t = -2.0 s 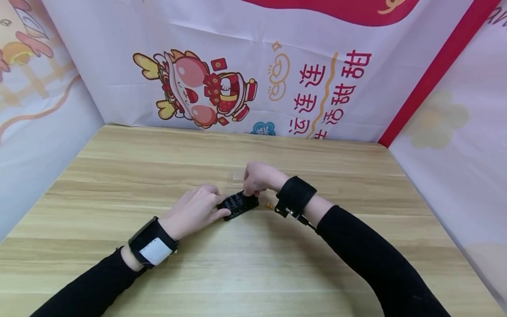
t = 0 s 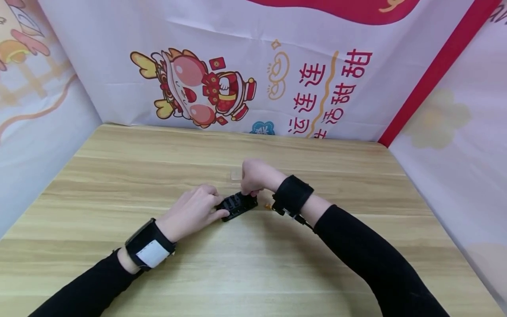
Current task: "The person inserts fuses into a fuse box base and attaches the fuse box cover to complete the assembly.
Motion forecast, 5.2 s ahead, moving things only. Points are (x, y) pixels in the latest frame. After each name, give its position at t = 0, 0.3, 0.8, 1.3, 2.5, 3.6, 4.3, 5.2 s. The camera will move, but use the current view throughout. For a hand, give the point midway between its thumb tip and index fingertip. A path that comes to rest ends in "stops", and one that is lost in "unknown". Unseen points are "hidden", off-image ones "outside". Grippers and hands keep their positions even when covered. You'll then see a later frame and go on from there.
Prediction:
right hand: (243, 192) (245, 196) (245, 196) (245, 197) (257, 181) (296, 166) (306, 169) (305, 176)

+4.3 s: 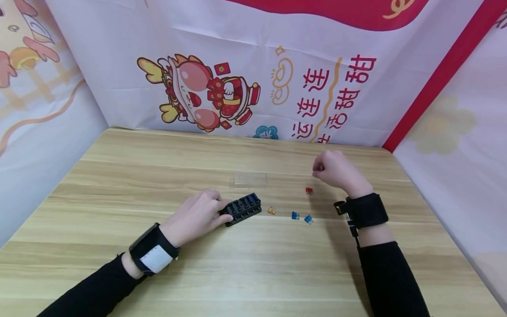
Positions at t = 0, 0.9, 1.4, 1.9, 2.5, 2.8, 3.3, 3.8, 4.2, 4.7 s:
red blade fuse: (309, 190) (309, 190) (309, 190) (308, 190) (307, 190) (306, 190) (304, 187) (300, 180) (297, 177) (286, 172)
right hand: (309, 173) (308, 180) (308, 183) (307, 189) (305, 191) (305, 191) (303, 186) (298, 181) (294, 177) (282, 174)

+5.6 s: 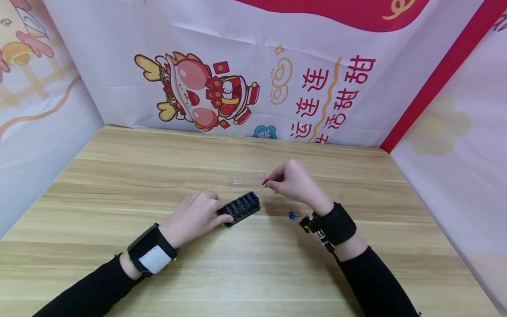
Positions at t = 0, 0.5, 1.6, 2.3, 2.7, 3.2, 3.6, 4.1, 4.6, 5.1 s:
red blade fuse: (265, 182) (256, 190) (244, 201) stops
right hand: (262, 185) (253, 191) (241, 201) stops

